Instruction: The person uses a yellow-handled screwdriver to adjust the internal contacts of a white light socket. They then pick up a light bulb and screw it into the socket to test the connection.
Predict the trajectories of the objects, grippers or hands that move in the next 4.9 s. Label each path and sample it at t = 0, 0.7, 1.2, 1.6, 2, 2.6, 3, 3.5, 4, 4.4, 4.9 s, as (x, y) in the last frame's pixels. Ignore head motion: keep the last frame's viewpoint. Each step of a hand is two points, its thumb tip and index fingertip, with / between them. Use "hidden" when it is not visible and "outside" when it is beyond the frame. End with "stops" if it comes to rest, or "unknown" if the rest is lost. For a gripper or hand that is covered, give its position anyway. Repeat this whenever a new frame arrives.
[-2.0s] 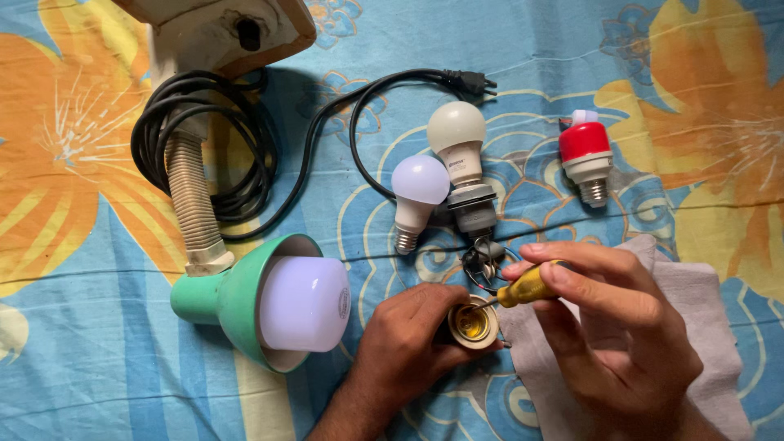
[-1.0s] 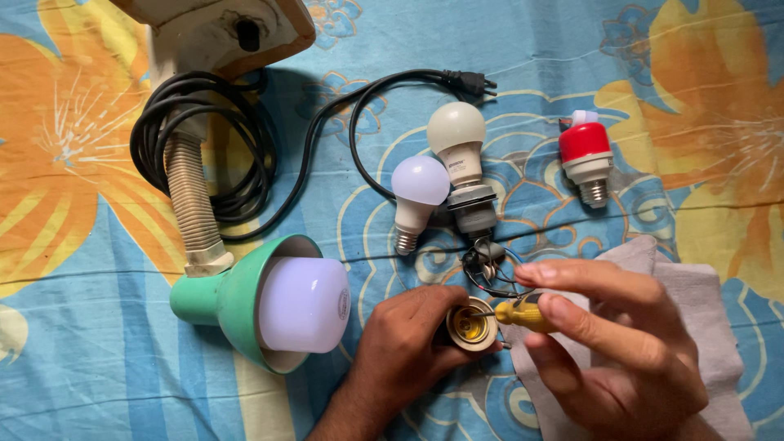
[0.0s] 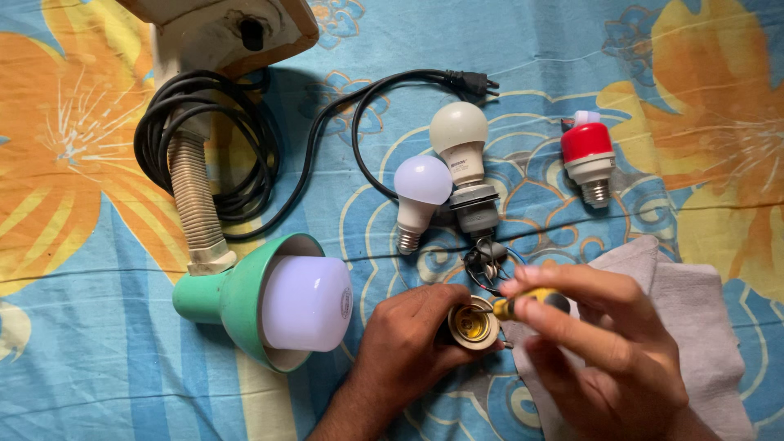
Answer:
yellow-handled screwdriver: (517, 306) (526, 299) (521, 318) (515, 316) (516, 322) (531, 304) (518, 308) (523, 313) (515, 318) (531, 330) (539, 320)
left hand: (496, 349)/(468, 298) (495, 349)/(469, 298) (494, 350)/(465, 298) (494, 350)/(467, 298) (490, 343)/(469, 299) (496, 350)/(473, 312) (496, 351)/(470, 325) (496, 352)/(470, 307) stops
right hand: (522, 333)/(525, 309) (529, 317)/(563, 279) (528, 335)/(565, 310) (523, 337)/(551, 314) (497, 342)/(539, 329) (522, 311)/(569, 285) (532, 313)/(551, 294) (528, 335)/(570, 313) (525, 338)/(548, 324) (509, 346)/(563, 336) (531, 337)/(587, 297)

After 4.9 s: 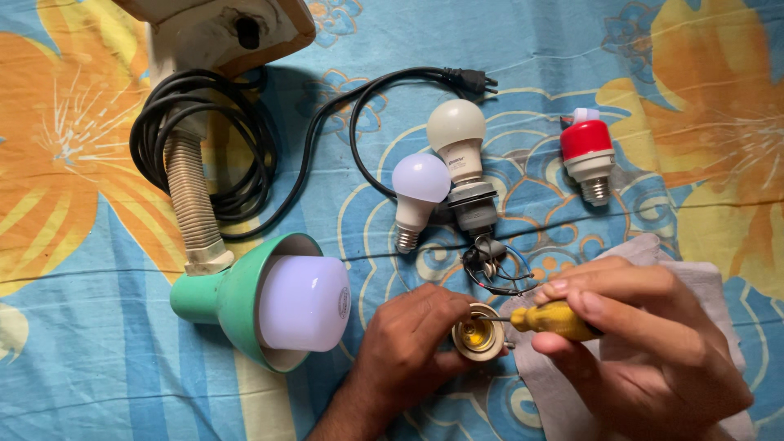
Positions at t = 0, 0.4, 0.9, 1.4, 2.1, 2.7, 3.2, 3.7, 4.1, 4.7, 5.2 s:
yellow-handled screwdriver: (540, 318) (537, 321) (543, 331) (552, 328) (541, 330) (532, 339) (538, 343) (533, 322) (531, 323) (517, 335) (562, 327)
left hand: (495, 350)/(472, 310) (487, 350)/(474, 310) (485, 348)/(473, 310) (487, 351)/(475, 311) (487, 351)/(474, 313) (487, 350)/(477, 313) (485, 348)/(476, 313) (484, 348)/(474, 313) (488, 348)/(473, 313) (479, 350)/(477, 310) (480, 372)/(485, 314)
right hand: (533, 335)/(589, 295) (548, 348)/(581, 319) (561, 369)/(600, 332) (564, 348)/(609, 338) (597, 360)/(604, 329) (565, 355)/(595, 334) (535, 373)/(577, 341) (546, 350)/(591, 311) (556, 355)/(572, 319) (507, 360)/(546, 318) (545, 338)/(614, 294)

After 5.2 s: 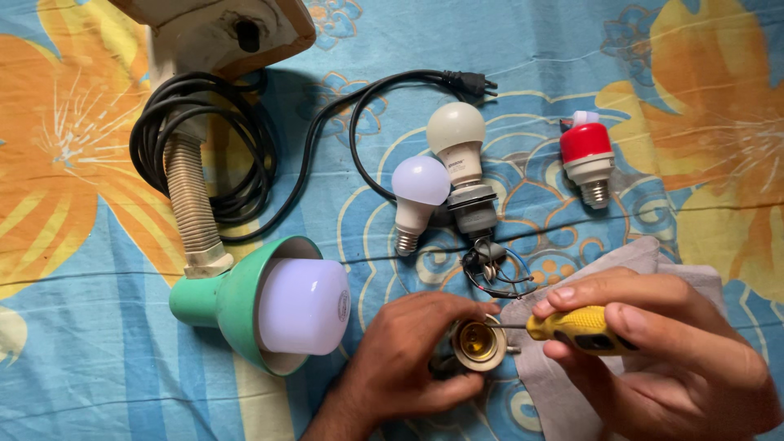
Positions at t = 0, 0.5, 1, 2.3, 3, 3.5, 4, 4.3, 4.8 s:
yellow-handled screwdriver: (561, 328) (541, 342) (539, 340) (520, 349) (526, 318) (522, 314) (526, 315) (525, 313) (537, 305)
left hand: (480, 374)/(484, 316) (483, 362)/(482, 309) (486, 363)/(483, 310) (484, 361)/(482, 301) (480, 361)/(480, 304) (477, 358)/(480, 304) (483, 360)/(484, 303) stops
right hand: (544, 339)/(613, 295) (520, 358)/(590, 326) (517, 351)/(592, 327) (498, 361)/(537, 358) (511, 331)/(559, 295) (514, 326)/(556, 298) (514, 328)/(548, 303) (516, 326)/(546, 301) (527, 310)/(556, 284)

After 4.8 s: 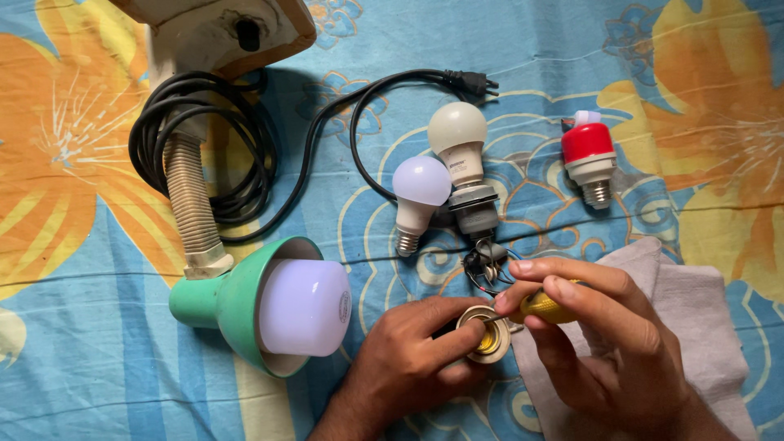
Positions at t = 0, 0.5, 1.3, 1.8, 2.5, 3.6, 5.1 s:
left hand: (486, 364)/(482, 330) (487, 355)/(478, 334) (485, 361)/(479, 331) (493, 361)/(485, 311) (492, 363)/(482, 310) (485, 359)/(488, 305) (488, 360)/(491, 305)
right hand: (528, 311)/(559, 285) (534, 314)/(559, 290) (546, 319)/(582, 286) (537, 315)/(597, 266) (542, 307)/(615, 270) (519, 318)/(556, 281) (515, 305)/(561, 274)

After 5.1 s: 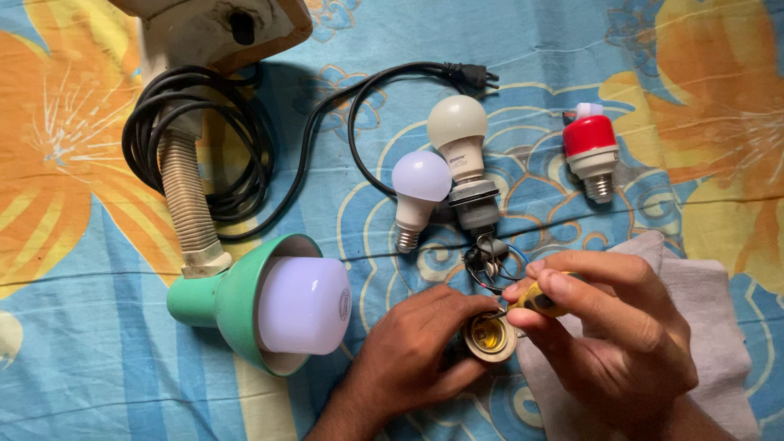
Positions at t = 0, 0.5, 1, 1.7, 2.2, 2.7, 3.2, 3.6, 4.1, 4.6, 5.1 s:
yellow-handled screwdriver: (533, 300) (516, 294) (521, 290) (527, 296) (534, 317) (525, 327) (522, 291) (511, 319) (509, 307) (538, 294) (520, 317)
left hand: (488, 359)/(491, 303) (484, 357)/(488, 308) (485, 358)/(486, 312) (485, 359)/(488, 310) (488, 360)/(486, 312) (487, 360)/(489, 316) (485, 359)/(487, 311) (488, 360)/(488, 311) (487, 358)/(483, 320) (486, 360)/(488, 314) (489, 360)/(488, 314)
right hand: (516, 305)/(564, 275) (519, 315)/(543, 264) (515, 310)/(541, 260) (521, 301)/(559, 272) (508, 323)/(551, 283) (506, 333)/(531, 310) (532, 306)/(536, 249) (496, 334)/(534, 315) (511, 316)/(529, 293) (514, 304)/(571, 274) (505, 329)/(543, 312)

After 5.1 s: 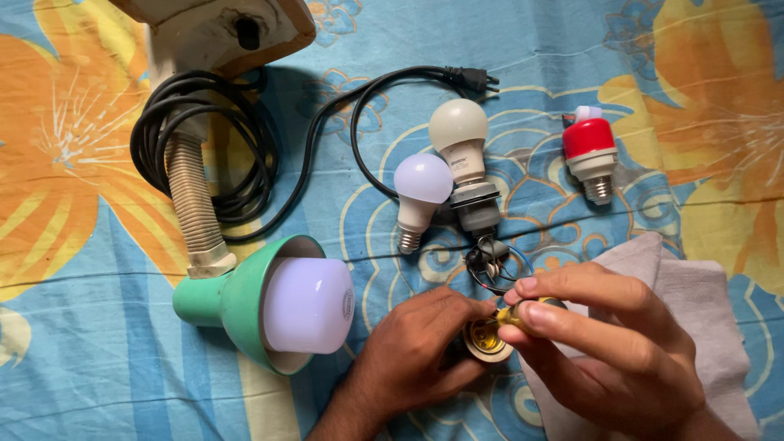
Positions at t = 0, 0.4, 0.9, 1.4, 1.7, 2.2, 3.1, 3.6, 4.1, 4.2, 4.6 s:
right hand: (504, 327)/(540, 310) (491, 340)/(547, 309) (496, 324)/(527, 305) (509, 321)/(544, 289) (501, 326)/(542, 298) (542, 311)/(557, 276) (526, 329)/(542, 311) (519, 318)/(558, 284) (532, 328)/(565, 306) (521, 328)/(559, 307) (517, 351)/(546, 327)

